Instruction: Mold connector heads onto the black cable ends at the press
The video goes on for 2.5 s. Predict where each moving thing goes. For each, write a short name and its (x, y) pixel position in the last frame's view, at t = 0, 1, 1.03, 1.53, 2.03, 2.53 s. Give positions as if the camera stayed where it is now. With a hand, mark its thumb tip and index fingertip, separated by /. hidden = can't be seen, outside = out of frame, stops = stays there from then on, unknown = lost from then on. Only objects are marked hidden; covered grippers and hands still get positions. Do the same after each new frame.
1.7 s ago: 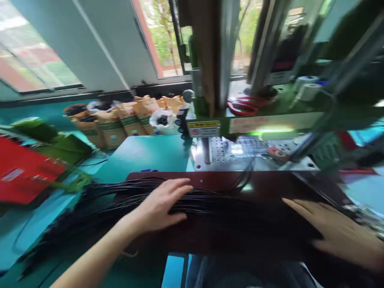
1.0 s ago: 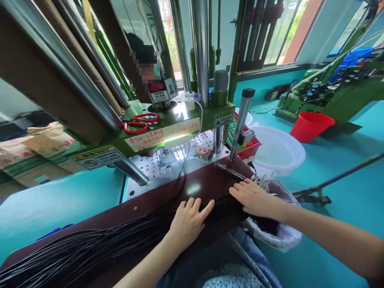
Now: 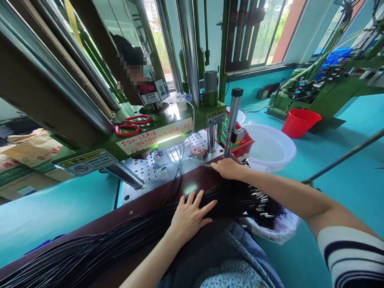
large bundle of black cables: (153, 230) (165, 220) (166, 218) (174, 213) (174, 215) (139, 232)
long metal jig bar: (223, 164) (212, 167) stops
left hand: (211, 220)/(217, 200) (215, 189)/(208, 186) (215, 189)/(208, 187) (213, 186)/(208, 189) (216, 185)/(211, 190) (188, 226)/(187, 199)
right hand: (220, 169)/(214, 168) (226, 196)/(228, 188) (226, 196)/(228, 187) (238, 192)/(240, 186) (230, 194)/(232, 187) (224, 201)/(214, 185)

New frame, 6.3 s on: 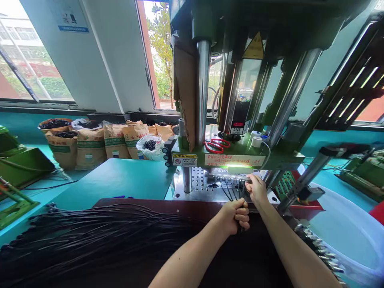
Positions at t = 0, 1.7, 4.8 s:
large bundle of black cables: (156, 236) (156, 236) (200, 226)
small bunch of black cables with molded heads: (239, 210) (140, 180) (169, 189)
long metal jig bar: (234, 178) (222, 196) (238, 200)
left hand: (244, 200)/(244, 206) (175, 183)/(174, 184) (199, 227)/(199, 227)
right hand: (249, 173)/(249, 176) (232, 199)/(228, 201) (301, 258)/(293, 244)

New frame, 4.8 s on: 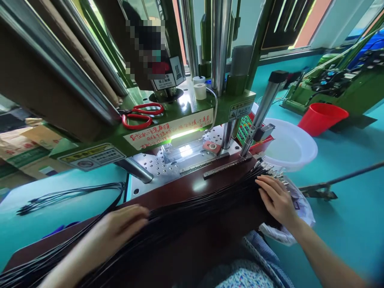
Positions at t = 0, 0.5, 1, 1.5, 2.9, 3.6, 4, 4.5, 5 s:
large bundle of black cables: (153, 226) (152, 232) (156, 232) (161, 236) (150, 261) stops
small bunch of black cables with metal plugs: hidden hidden hidden hidden (261, 223) (261, 168) (247, 153) (216, 152) (246, 168)
left hand: (160, 219)/(164, 216) (226, 201)/(221, 193) (219, 186)/(218, 186) (226, 189)/(223, 189) (266, 267)/(257, 249) (258, 171)/(257, 174) (258, 161)/(250, 167) (227, 154)/(224, 159) (258, 176)/(248, 177)
right hand: (261, 189)/(254, 182) (259, 191)/(254, 188) (258, 191)/(254, 189) (260, 191)/(255, 191) (258, 215)/(244, 218) (270, 172)/(260, 176) (281, 172)/(282, 196) (253, 194)/(249, 195) (261, 193)/(255, 193)

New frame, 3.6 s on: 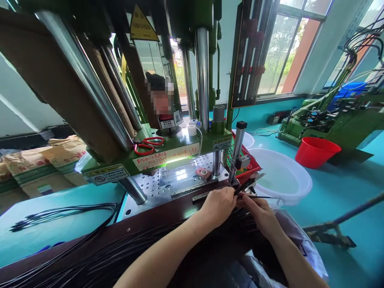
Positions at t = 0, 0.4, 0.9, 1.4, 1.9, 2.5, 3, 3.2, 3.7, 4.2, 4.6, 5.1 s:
large bundle of black cables: (141, 246) (141, 246) (141, 246) (141, 246) (141, 246) (141, 246) (132, 258) (135, 260) (127, 260) stops
small bunch of black cables with metal plugs: (237, 192) (219, 177) (196, 175) (216, 189) (244, 198) (251, 212) (259, 221) (258, 217) (227, 229) (206, 266) (210, 263) (205, 254)
left hand: (233, 195)/(233, 198) (226, 183)/(222, 189) (203, 177)/(202, 181) (223, 194)/(219, 197) (240, 214)/(239, 220) (211, 201)/(212, 205) (217, 209)/(216, 202) (235, 257)/(228, 234) (230, 241)/(225, 253) (215, 281)/(219, 263) (218, 247)/(225, 262) (206, 227)/(216, 238)
right hand: (244, 196)/(238, 200) (247, 195)/(250, 217) (231, 217)/(229, 220) (235, 215)/(232, 217) (240, 200)/(236, 195) (241, 204)/(239, 195) (250, 212)/(248, 209) (251, 210)/(248, 208) (247, 240)/(227, 223) (202, 255)/(190, 262) (200, 234)/(187, 234) (187, 236)/(178, 230)

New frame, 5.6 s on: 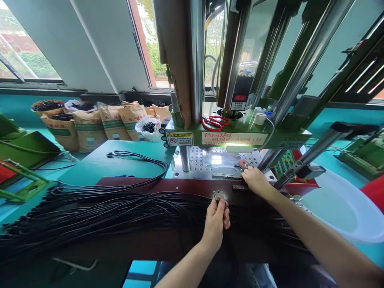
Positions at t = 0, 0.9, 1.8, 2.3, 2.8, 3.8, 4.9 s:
long metal jig bar: (233, 177) (260, 209) (261, 212) (254, 212) (255, 213) (251, 218) (251, 218)
small bunch of black cables with metal plugs: (220, 206) (250, 231) (240, 217) (247, 226) (243, 225) (240, 224) (241, 227)
left hand: (226, 196)/(226, 204) (263, 233)/(259, 233) (252, 216)/(247, 221) (258, 228)/(255, 230) (249, 219)/(246, 225) (247, 213)/(238, 220) (240, 209)/(235, 219)
right hand: (248, 176)/(245, 178) (273, 226)/(264, 212) (271, 227)/(264, 212) (264, 231)/(258, 215) (267, 229)/(259, 215) (264, 234)/(257, 219) (265, 234)/(258, 221)

